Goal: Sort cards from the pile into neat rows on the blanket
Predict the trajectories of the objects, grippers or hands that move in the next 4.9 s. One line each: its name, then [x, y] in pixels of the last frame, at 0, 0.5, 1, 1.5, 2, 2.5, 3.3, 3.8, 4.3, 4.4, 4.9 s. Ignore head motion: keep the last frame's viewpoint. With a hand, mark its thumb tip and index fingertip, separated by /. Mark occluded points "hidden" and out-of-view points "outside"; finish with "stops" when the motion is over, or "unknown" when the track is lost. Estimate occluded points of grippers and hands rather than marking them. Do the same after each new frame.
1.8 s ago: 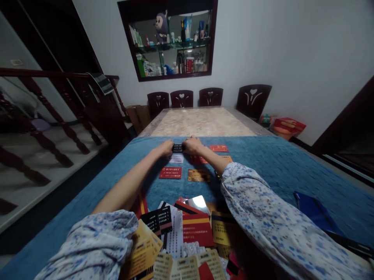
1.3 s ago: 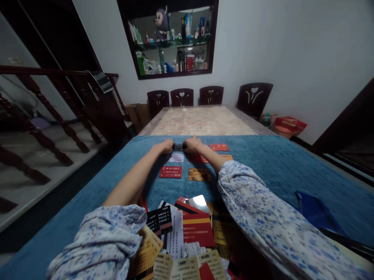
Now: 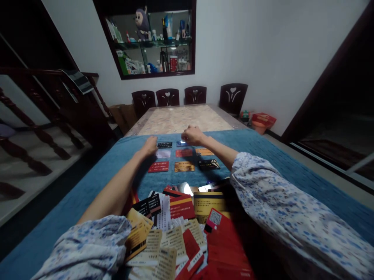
gold card with black stripe: [209, 205] [209, 205] [209, 205] [206, 200] [205, 194] [203, 187] [203, 182] [205, 179] stops
right hand: [184, 141]/[183, 142] [201, 147]/[200, 149] [209, 170]/[207, 172] [213, 201]/[208, 190] [210, 191]/[205, 186] [211, 197]/[201, 177] [212, 190]/[200, 172] [215, 183]/[202, 169] [213, 176]/[206, 167] [211, 180]/[206, 171] [210, 181]/[204, 173]

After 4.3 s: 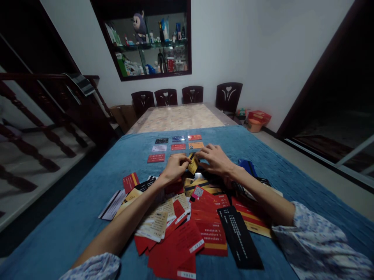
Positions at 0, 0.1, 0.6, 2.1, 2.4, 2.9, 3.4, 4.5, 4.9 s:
gold card with black stripe: [193, 164] [193, 163] [194, 164] [192, 159] [192, 158] [190, 157] [185, 155] [177, 156] [178, 156]
left hand: [186, 163]/[192, 164] [187, 163]/[193, 163] [191, 165]/[198, 161] [181, 160]/[183, 162] [181, 159]/[183, 160] [180, 158]/[183, 155] [178, 163]/[182, 153] [170, 163]/[172, 160] [169, 163]/[172, 162]
right hand: [200, 163]/[195, 157] [197, 166]/[194, 160] [197, 167]/[193, 162] [202, 159]/[196, 153] [202, 160]/[195, 153] [200, 160]/[194, 151] [193, 161]/[190, 149] [186, 161]/[186, 158] [187, 161]/[185, 159]

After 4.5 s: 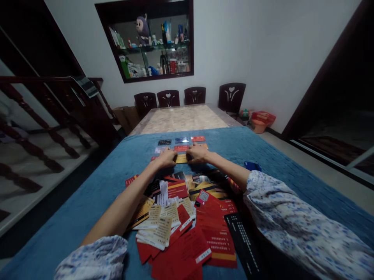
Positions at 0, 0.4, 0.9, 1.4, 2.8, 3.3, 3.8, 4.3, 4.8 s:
black card with white text: [200, 178] [200, 178] [200, 178] [200, 178] [208, 177] [207, 171] stops
left hand: [173, 164]/[176, 162] [172, 165]/[175, 164] [172, 165]/[176, 162] [172, 163]/[176, 162] [194, 176]/[203, 175] [196, 174]/[205, 169] [198, 171]/[202, 170] [201, 169]/[202, 167] [197, 169]/[199, 172]
right hand: [190, 163]/[189, 159] [191, 163]/[189, 161] [191, 163]/[189, 161] [194, 161]/[192, 157] [213, 174]/[211, 172] [213, 169]/[211, 168] [212, 165]/[210, 165] stops

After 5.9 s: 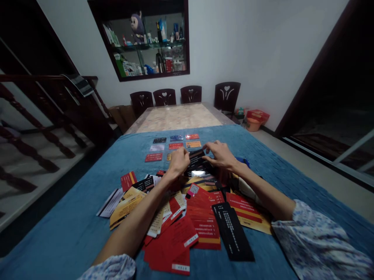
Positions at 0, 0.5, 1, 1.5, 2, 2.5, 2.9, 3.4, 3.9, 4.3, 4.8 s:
black card with white text: [196, 158] [196, 159] [197, 160] [199, 156] [198, 156] [196, 154] [194, 154] [192, 154] [187, 157] [181, 155] [169, 149]
left hand: [185, 154]/[189, 157] [189, 156]/[191, 158] [194, 157]/[194, 158] [187, 156]/[191, 155] [187, 158]/[190, 157] [185, 155]/[188, 153] [183, 156]/[187, 149] [181, 161]/[186, 152] [178, 164]/[182, 155] [172, 162]/[175, 155] [160, 154]/[165, 148]
right hand: [203, 156]/[203, 150] [196, 163]/[197, 155] [197, 164]/[195, 156] [205, 155]/[201, 155] [206, 155]/[202, 151] [205, 155]/[199, 148] [204, 156]/[199, 148] [199, 160]/[195, 149] [195, 163]/[190, 152] [188, 161]/[184, 152] [175, 154]/[175, 147]

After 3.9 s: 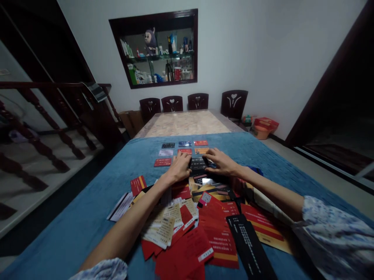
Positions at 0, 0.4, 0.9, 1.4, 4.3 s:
black card with white text: [198, 163] [191, 161] [179, 153] [170, 146] [169, 144]
left hand: [189, 170]/[192, 161] [182, 167]/[185, 160] [170, 159]/[174, 152] [164, 151]/[167, 146] [162, 147]/[165, 142]
right hand: [205, 169]/[200, 158] [198, 167]/[194, 157] [185, 159]/[185, 152] [176, 151]/[176, 146] [196, 144]/[195, 147]

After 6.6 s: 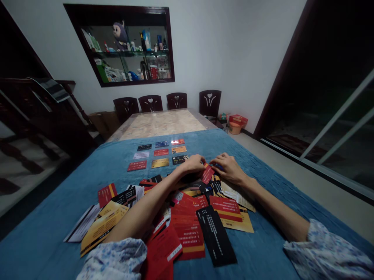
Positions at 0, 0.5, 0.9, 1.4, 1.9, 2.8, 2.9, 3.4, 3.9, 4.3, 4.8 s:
red card with gold stripe: [207, 173] [203, 165] [201, 166] [199, 168] [201, 171] [200, 165] [200, 165] [200, 165] [197, 164] [188, 164] [173, 166]
right hand: [212, 167]/[209, 166] [210, 166]/[208, 165] [201, 172]/[203, 165] [203, 175]/[201, 169] [206, 175]/[199, 170] [210, 166]/[201, 159] [209, 166]/[200, 159] [208, 168]/[198, 159] [203, 168]/[199, 158] [196, 168]/[192, 157] [180, 170]/[177, 159]

